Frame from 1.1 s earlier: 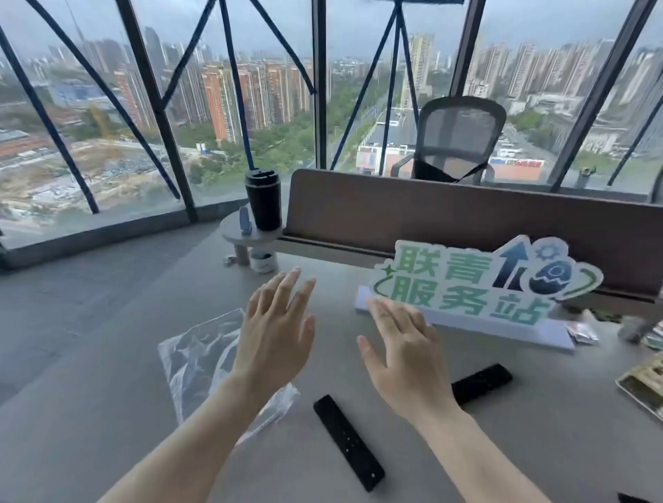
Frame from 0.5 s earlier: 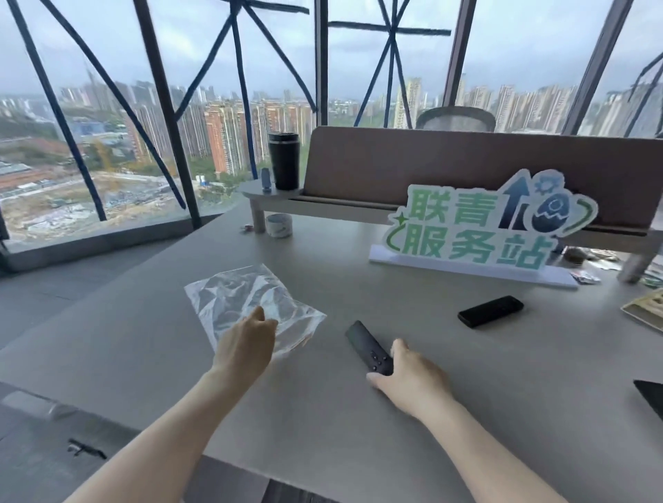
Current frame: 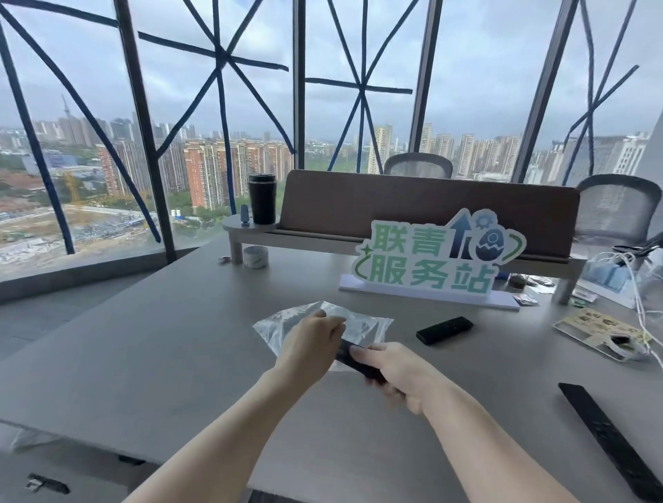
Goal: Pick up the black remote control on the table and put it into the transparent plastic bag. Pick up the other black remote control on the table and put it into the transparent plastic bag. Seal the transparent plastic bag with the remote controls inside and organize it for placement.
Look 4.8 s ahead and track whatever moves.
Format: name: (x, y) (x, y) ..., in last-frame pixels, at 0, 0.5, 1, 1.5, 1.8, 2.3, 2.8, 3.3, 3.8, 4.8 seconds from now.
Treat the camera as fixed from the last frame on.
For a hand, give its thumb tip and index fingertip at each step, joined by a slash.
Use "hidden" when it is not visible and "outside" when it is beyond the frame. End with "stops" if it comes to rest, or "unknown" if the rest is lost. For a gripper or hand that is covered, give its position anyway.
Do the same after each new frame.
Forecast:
transparent plastic zip bag: (321, 332) (348, 349) (349, 340) (384, 357) (402, 374) (406, 383) (389, 381) (392, 389) (445, 344) (545, 391)
short black remote control: (444, 331) (444, 331) (446, 335) (436, 383) (428, 387) (415, 392) hidden hidden hidden hidden
long black remote control: (611, 441) (611, 441) (611, 441) (611, 441) (611, 441) (555, 415) (392, 388) (374, 368) (419, 366) (437, 403)
left hand: (339, 323)/(335, 338) (367, 326)/(372, 325) (363, 327)/(352, 342) (427, 326)/(418, 351) (438, 330)/(429, 349) (431, 340)/(420, 358) (416, 345)/(402, 370) (394, 436)/(408, 398) (355, 253)/(366, 260) (468, 267)/(474, 274)
right hand: (349, 351)/(358, 370) (454, 335)/(450, 360) (441, 348)/(444, 355) (453, 385)/(446, 405) (529, 398)/(523, 416) (581, 438)/(592, 457) (426, 399)/(421, 409) (456, 383)/(441, 380) (504, 266)/(486, 252) (482, 267)/(484, 271)

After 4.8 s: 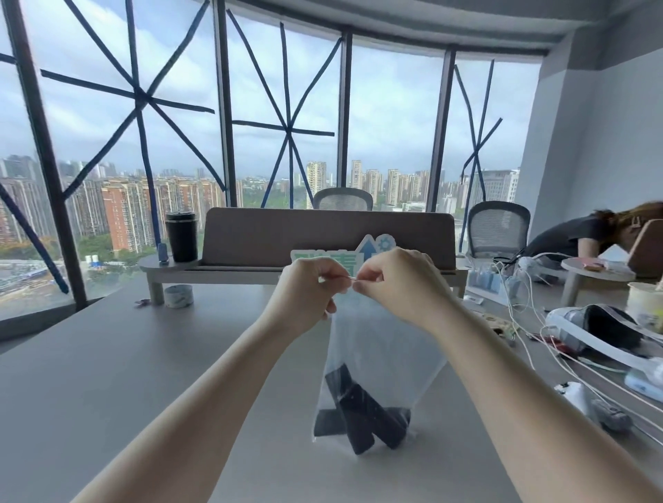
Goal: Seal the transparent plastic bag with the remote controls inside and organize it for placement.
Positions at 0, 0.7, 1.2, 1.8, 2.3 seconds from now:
transparent plastic zip bag: (373, 363) (373, 360) (337, 354) (309, 360) (257, 341)
long black remote control: (350, 409) (342, 405) (296, 391) (268, 398) (232, 381)
left hand: (344, 281)/(348, 287) (346, 275)/(349, 284) (289, 266)/(295, 272) (253, 263)/(261, 267) (199, 269)/(209, 268)
right hand: (350, 280)/(354, 283) (355, 276)/(360, 284) (378, 281)/(382, 292) (377, 289)/(394, 305) (297, 260)/(309, 274)

